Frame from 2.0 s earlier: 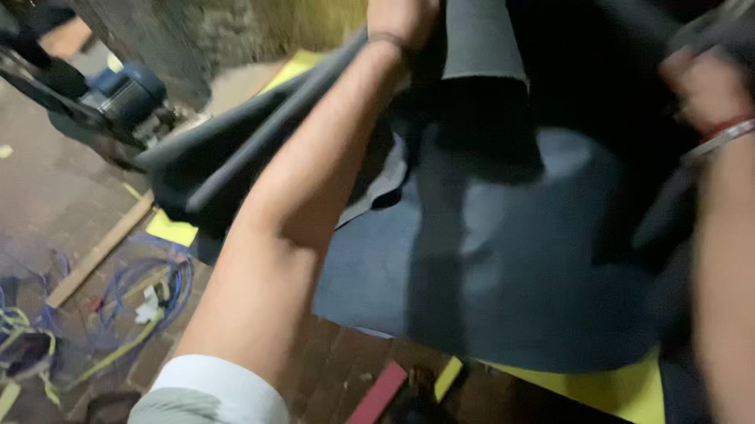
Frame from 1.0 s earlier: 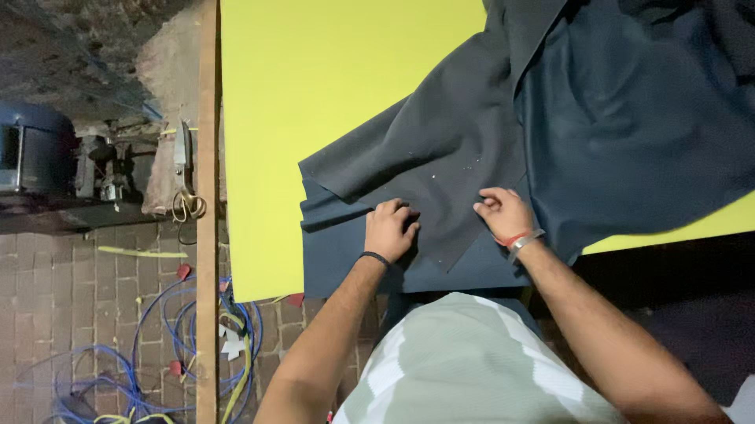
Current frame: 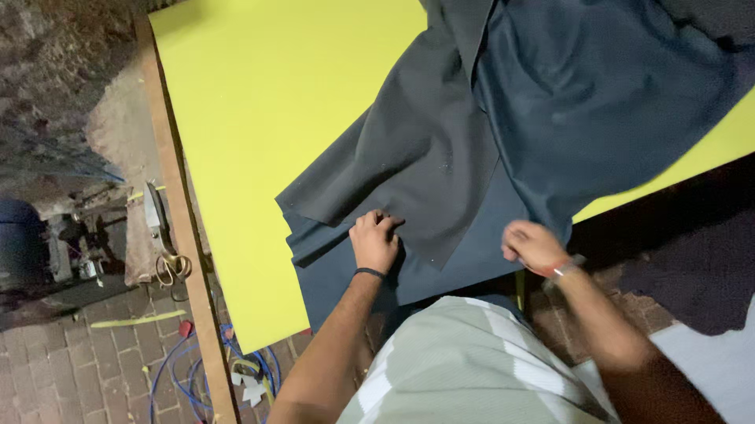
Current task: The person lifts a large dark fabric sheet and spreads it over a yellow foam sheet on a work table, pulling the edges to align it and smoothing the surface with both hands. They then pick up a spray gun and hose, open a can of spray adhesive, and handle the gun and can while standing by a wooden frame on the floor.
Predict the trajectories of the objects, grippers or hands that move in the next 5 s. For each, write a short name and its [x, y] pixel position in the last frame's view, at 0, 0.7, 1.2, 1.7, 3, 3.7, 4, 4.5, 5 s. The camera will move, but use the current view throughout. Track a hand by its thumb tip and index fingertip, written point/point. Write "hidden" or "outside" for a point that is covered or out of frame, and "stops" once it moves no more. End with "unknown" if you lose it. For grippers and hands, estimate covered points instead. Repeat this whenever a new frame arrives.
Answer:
large dark blue-grey fabric sheet: [554, 106] [518, 108] [502, 102] [486, 57] [476, 95] [449, 99] [455, 105] [504, 97] [530, 98]
left hand: [393, 235]/[399, 220] [198, 126]/[201, 107] [330, 257]/[291, 257] [227, 162]/[227, 161] [277, 265]/[272, 270] [255, 271]/[253, 276] [274, 280]/[269, 285] [348, 257]/[327, 233] [350, 256]/[327, 234]
right hand: [508, 237]/[510, 246] [550, 207]/[550, 216] [526, 212]/[526, 209] [580, 79]/[575, 66] [501, 200]/[508, 205] [505, 193]/[509, 200] [499, 204]/[506, 213] [535, 170]/[536, 165] [611, 139]/[620, 161]

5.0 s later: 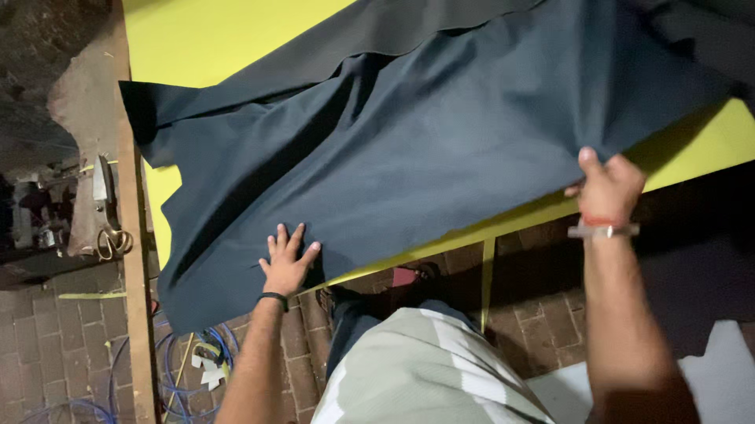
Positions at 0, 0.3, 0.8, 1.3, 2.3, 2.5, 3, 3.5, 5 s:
large dark blue-grey fabric sheet: [507, 106] [483, 119] [454, 104] [449, 101] [442, 124] [469, 137] [452, 114] [463, 96] [427, 115]
left hand: [320, 249]/[301, 225] [328, 282]/[302, 234] [313, 283]/[313, 254] [301, 287]/[306, 263] [246, 279]/[234, 274] [284, 266]/[259, 246] [394, 235]/[382, 199] [448, 207]/[434, 173] [505, 192]/[483, 161]
right hand: [585, 154]/[592, 177] [544, 194]/[553, 208] [528, 195]/[528, 199] [530, 204]/[538, 211] [432, 234]/[438, 230] [453, 257]/[458, 256] [502, 262]/[502, 260] [556, 232]/[560, 221] [594, 177]/[597, 186]

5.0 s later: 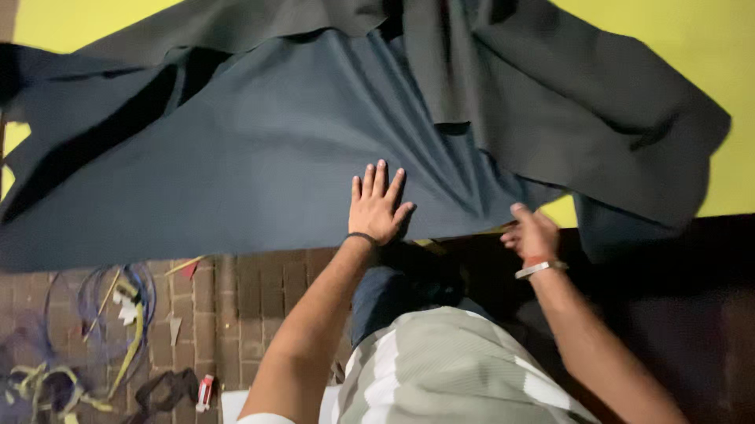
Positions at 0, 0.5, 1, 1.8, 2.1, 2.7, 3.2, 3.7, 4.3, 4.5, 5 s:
large dark blue-grey fabric sheet: [354, 112] [371, 116] [383, 114] [388, 105] [389, 112] [407, 125] [404, 123] [424, 105] [430, 107] [395, 103] [401, 122]
left hand: [412, 204]/[400, 169] [432, 217]/[422, 180] [399, 210]/[383, 180] [376, 197]/[358, 175] [375, 195]/[366, 176] [426, 193]/[413, 162] [513, 214]/[517, 177] [498, 215]/[509, 177] [505, 208]/[513, 173] [496, 205]/[505, 169] [439, 207]/[423, 176]
right hand: [520, 207]/[522, 216] [652, 172]/[664, 177] outside [721, 90]/[747, 94] [732, 196]/[746, 208] [703, 206]/[713, 215] [740, 179]/[705, 175] outside outside outside [506, 194]/[503, 183]

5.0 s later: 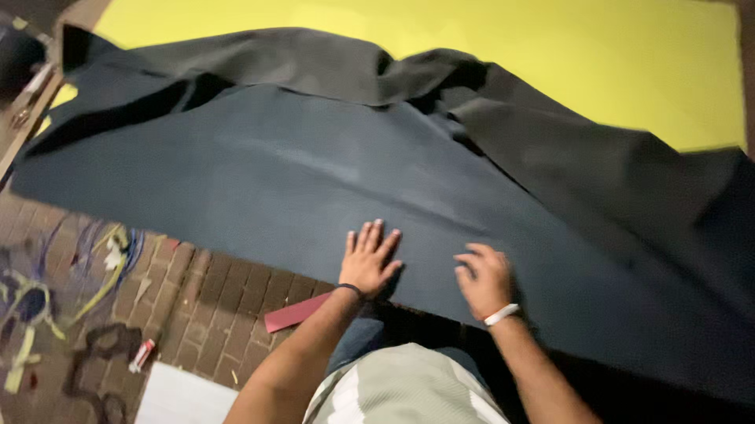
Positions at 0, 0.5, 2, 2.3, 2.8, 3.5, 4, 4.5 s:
large dark blue-grey fabric sheet: [389, 177] [376, 170] [400, 197] [408, 193] [425, 185] [416, 165] [399, 177] [390, 156]
left hand: [399, 262]/[395, 229] [353, 218]/[343, 188] [408, 124]/[402, 121] [403, 103]/[391, 85] [394, 103]/[386, 101] [408, 75]/[404, 46] [415, 84]/[412, 59] [306, 215]/[294, 187]
right hand: [464, 271]/[464, 260] [410, 171]/[411, 151] [494, 109]/[489, 92] [549, 146]/[564, 135] [591, 45]/[614, 52] [505, 51]/[521, 45] [419, 112]/[437, 83] [476, 91]/[492, 71]

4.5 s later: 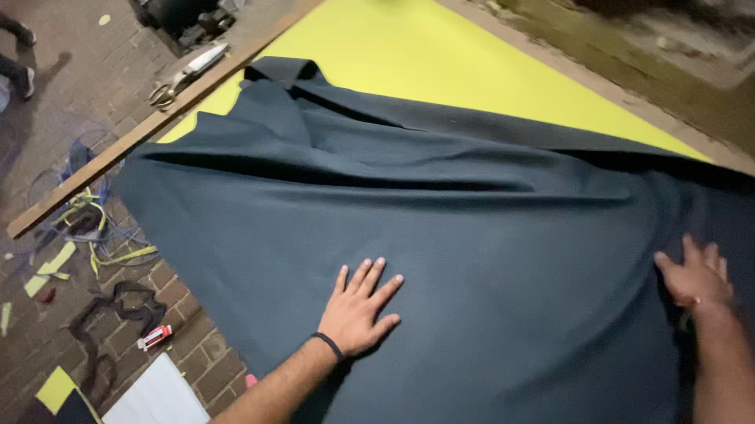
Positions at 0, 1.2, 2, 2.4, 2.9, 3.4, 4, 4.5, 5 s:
large dark blue-grey fabric sheet: [519, 283] [470, 204] [433, 202] [489, 268] [517, 309] [502, 271] [502, 259] [487, 243] [457, 217]
left hand: [399, 319]/[400, 275] [365, 322]/[386, 288] [336, 227]/[335, 189] [428, 235]/[445, 194] [441, 167]/[446, 142] [430, 146]/[436, 119] [446, 117]/[453, 87] [482, 110]/[493, 82] [373, 169]/[385, 148]

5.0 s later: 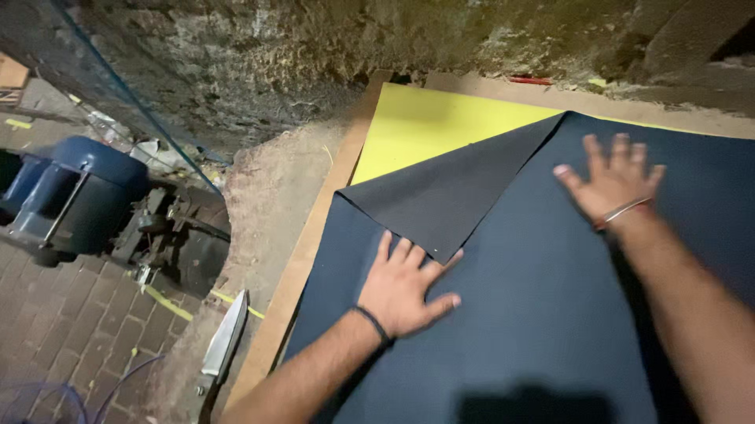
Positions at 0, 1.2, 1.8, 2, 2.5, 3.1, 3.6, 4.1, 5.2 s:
large dark blue-grey fabric sheet: [578, 306] [536, 278] [551, 274] [548, 271] [571, 299] [626, 324] [632, 371] outside [658, 381]
left hand: [454, 299]/[445, 259] [378, 90]/[368, 80] [398, 117]/[386, 109] [398, 115]/[386, 108] [386, 111]/[374, 107] [331, 309]/[313, 286] [284, 405]/[269, 412] [311, 361]/[290, 329] outside/[523, 365]
right hand: [558, 169]/[590, 136] [542, 131]/[561, 113] [573, 121]/[597, 112] [577, 125]/[601, 118] [506, 216]/[526, 167] [504, 248]/[525, 208] outside/[402, 377] outside outside

